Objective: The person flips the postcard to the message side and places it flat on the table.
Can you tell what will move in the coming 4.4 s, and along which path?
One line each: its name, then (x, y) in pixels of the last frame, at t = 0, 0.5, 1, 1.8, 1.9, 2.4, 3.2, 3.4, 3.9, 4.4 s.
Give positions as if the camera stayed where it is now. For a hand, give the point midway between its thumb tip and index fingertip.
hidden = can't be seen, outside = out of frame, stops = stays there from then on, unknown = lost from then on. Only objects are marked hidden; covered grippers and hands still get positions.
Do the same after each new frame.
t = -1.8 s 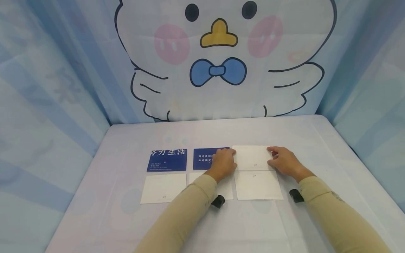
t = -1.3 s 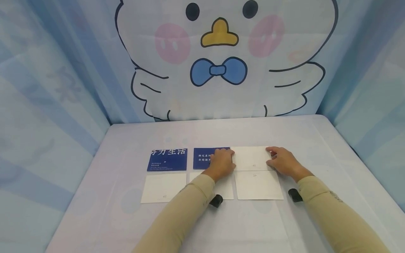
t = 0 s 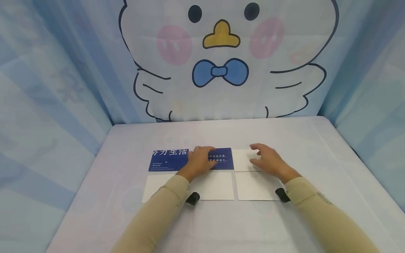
blue and white postcard with small text: (215, 159) (213, 158) (213, 158) (211, 151) (211, 152) (210, 148) (210, 150) (211, 153) (211, 157) (210, 159)
left hand: (218, 155) (205, 158) (204, 160) (198, 149) (198, 148) (191, 140) (197, 151) (198, 153) (198, 156) (198, 159)
right hand: (251, 152) (229, 157) (224, 160) (226, 151) (227, 150) (231, 141) (227, 150) (228, 152) (228, 156) (226, 158)

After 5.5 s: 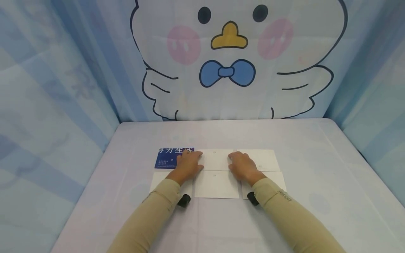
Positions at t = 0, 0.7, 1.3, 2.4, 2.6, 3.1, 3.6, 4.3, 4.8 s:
blue and white postcard with large characters: (173, 158) (173, 158) (173, 158) (174, 158) (174, 158) (173, 156) (169, 153) (171, 149) (173, 152)
left hand: (204, 159) (204, 160) (205, 157) (170, 161) (169, 161) (164, 158) (157, 148) (157, 145) (160, 148)
right hand: (231, 160) (230, 160) (227, 157) (186, 159) (186, 160) (188, 156) (187, 145) (192, 144) (191, 148)

